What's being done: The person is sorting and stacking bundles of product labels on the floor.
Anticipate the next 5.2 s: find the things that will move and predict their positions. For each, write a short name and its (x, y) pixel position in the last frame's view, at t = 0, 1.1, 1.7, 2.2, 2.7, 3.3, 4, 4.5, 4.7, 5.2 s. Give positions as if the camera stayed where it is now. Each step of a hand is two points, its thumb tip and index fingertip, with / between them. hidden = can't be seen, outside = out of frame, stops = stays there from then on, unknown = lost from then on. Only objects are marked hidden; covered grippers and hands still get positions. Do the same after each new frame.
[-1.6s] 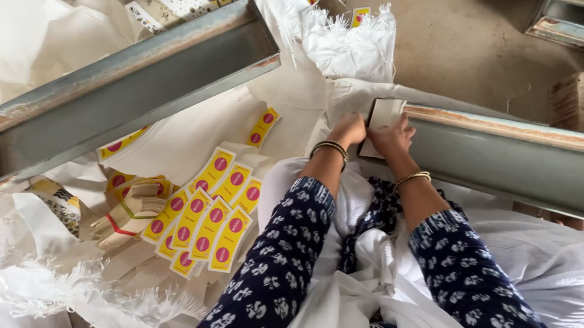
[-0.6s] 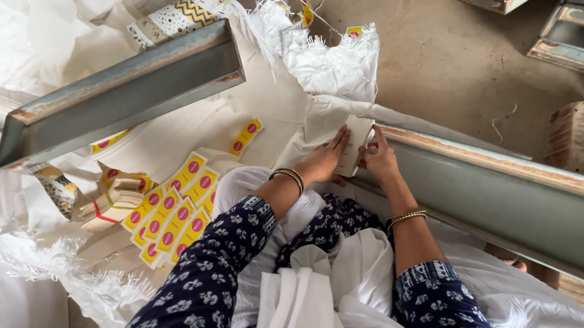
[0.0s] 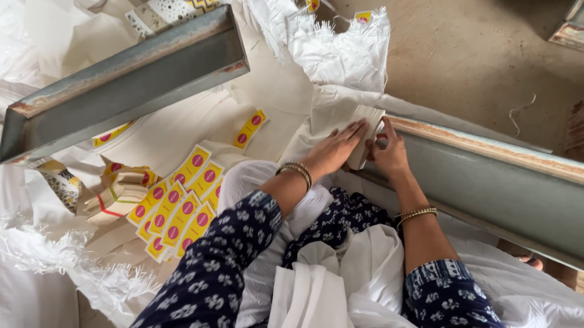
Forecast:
thick white-edged stack of labels: (365, 134) (371, 126) (377, 126) (351, 139) stops
thin batch of yellow labels: (180, 220) (180, 220) (180, 220) (180, 220) (179, 209) (266, 237) (255, 223) (270, 243) (285, 236) (289, 246)
left hand: (348, 149)/(368, 125) (350, 165)/(380, 121) (387, 130)/(388, 103) (240, 187)/(229, 164) (188, 234)/(187, 214) (217, 241)/(201, 211) (190, 225)/(189, 225) (239, 240)/(244, 237) (242, 237)/(241, 231) (260, 254)/(248, 227)
right hand: (367, 145)/(383, 119) (372, 147)/(387, 112) (380, 150)/(384, 121) (387, 142)/(388, 117) (350, 181)/(349, 165) (259, 244)/(264, 222) (292, 231)/(295, 219) (316, 227)/(269, 215) (288, 232)/(287, 219) (285, 241)/(278, 221)

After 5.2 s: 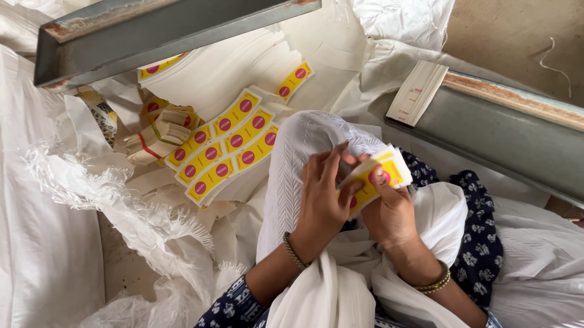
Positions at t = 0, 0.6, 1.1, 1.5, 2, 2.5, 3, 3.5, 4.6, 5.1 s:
thin batch of yellow labels: (374, 179) (306, 163) (304, 166) (423, 134) (449, 94) hidden hidden hidden hidden hidden
left hand: (356, 179)/(345, 151) (274, 164)/(270, 138) (289, 169)/(285, 148) (396, 93)/(397, 67) (429, 114)/(444, 98) (379, 102)/(371, 69) (282, 160)/(269, 131) (280, 150)/(273, 129) (274, 161)/(258, 138) (251, 158)/(239, 143)
right hand: (382, 169)/(362, 155) (327, 169)/(324, 157) (321, 172)/(318, 158) (430, 128)/(438, 124) (444, 89)/(445, 92) (451, 81)/(450, 78) (489, 110)/(484, 100) (299, 118)/(304, 105) (281, 85)/(274, 91) (292, 86)/(285, 93)

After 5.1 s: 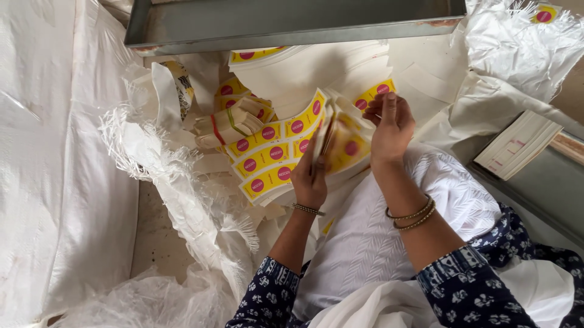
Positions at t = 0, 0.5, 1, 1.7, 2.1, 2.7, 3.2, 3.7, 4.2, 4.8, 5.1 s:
thick batch of yellow labels: (319, 132) (303, 119) (319, 127) (328, 130) (334, 123) (335, 125) (328, 131) (339, 133) (324, 133) (340, 133) (296, 155)
left hand: (320, 156)/(311, 137) (308, 156)/(297, 141) (326, 159)/(320, 132) (303, 143)/(291, 120) (302, 138)/(296, 115) (300, 136)/(294, 112) (307, 137)/(312, 115) (296, 135)/(305, 105) (296, 138)/(302, 100) (295, 141)/(286, 123) (299, 149)/(286, 131)
right hand: (392, 92)/(378, 97) (374, 96)/(355, 99) (333, 128)/(329, 103) (306, 157)/(327, 127) (334, 134)/(352, 129) (337, 133)/(353, 123) (324, 140)/(328, 128) (334, 138)/(343, 134) (329, 143)/(338, 138) (330, 141)/(343, 139) (309, 157)/(309, 140)

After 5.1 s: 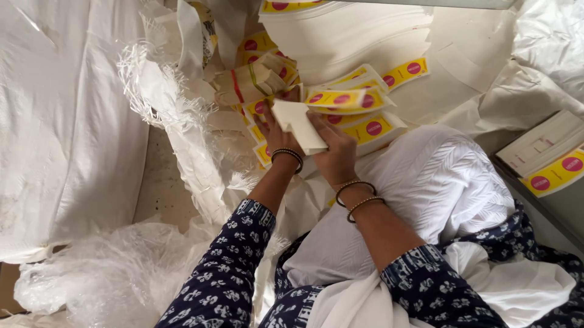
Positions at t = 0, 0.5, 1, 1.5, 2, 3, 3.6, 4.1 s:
thick batch of yellow labels: (301, 126) (373, 96) (430, 179) (476, 223) (472, 217) (425, 187) (446, 189) (432, 176)
left hand: (304, 123)/(293, 102) (296, 112)/(292, 92) (370, 158)/(386, 146) (462, 198)/(455, 189) (477, 204)/(464, 195) (398, 187)/(391, 143) (425, 188)/(445, 173) (419, 172)/(425, 147)
right hand: (314, 129)/(316, 111) (361, 105)/(378, 94) (432, 185)/(439, 157) (485, 210)/(499, 203) (512, 211)/(494, 200) (426, 199)/(440, 179) (538, 216)/(497, 178) (444, 191)/(451, 172)

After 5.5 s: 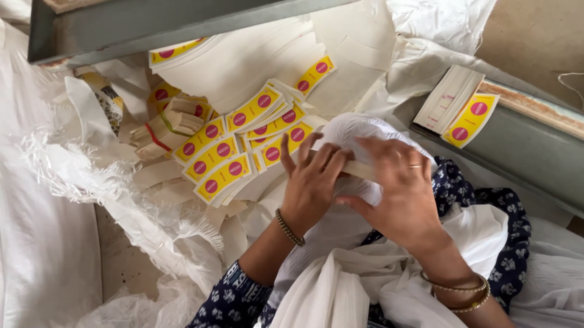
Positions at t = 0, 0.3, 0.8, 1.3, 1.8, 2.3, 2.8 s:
thin batch of yellow labels: (470, 120) (470, 120) (470, 120) (470, 120) (480, 103) hidden hidden
thick batch of yellow labels: (356, 169) (347, 166) (339, 162) (347, 162) (562, 148) (535, 146) (467, 113)
left hand: (340, 167)/(349, 152) (335, 167)/(342, 150) (314, 174)/(304, 135) (332, 162)/(342, 147) (510, 108)/(523, 104) (486, 119)/(502, 104) (463, 100)/(476, 74)
right hand: (338, 195)/(359, 140) (358, 177)/(356, 148) (341, 172)/(351, 154) (363, 179)/(362, 152) (565, 152)/(576, 155) (538, 146)/(552, 149) (461, 111)/(478, 117)

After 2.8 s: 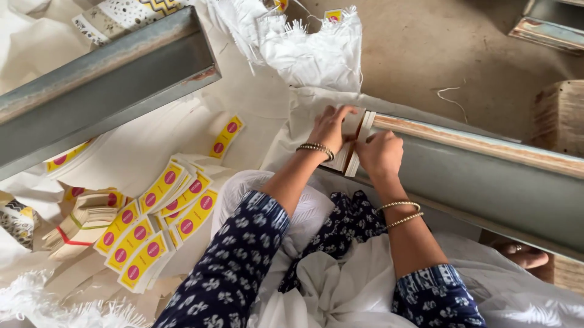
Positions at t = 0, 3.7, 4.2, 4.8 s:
thick batch of yellow labels: (360, 143) (395, 154) hidden hidden
label bundle with orange rubber bands: hidden hidden (442, 155) (421, 144)
left hand: (352, 133)/(354, 109) outside (416, 162)/(427, 132) (226, 188)/(198, 162)
right hand: (353, 143)/(371, 144) (392, 171)/(396, 159) (361, 183)/(366, 169) (368, 174)/(371, 169)

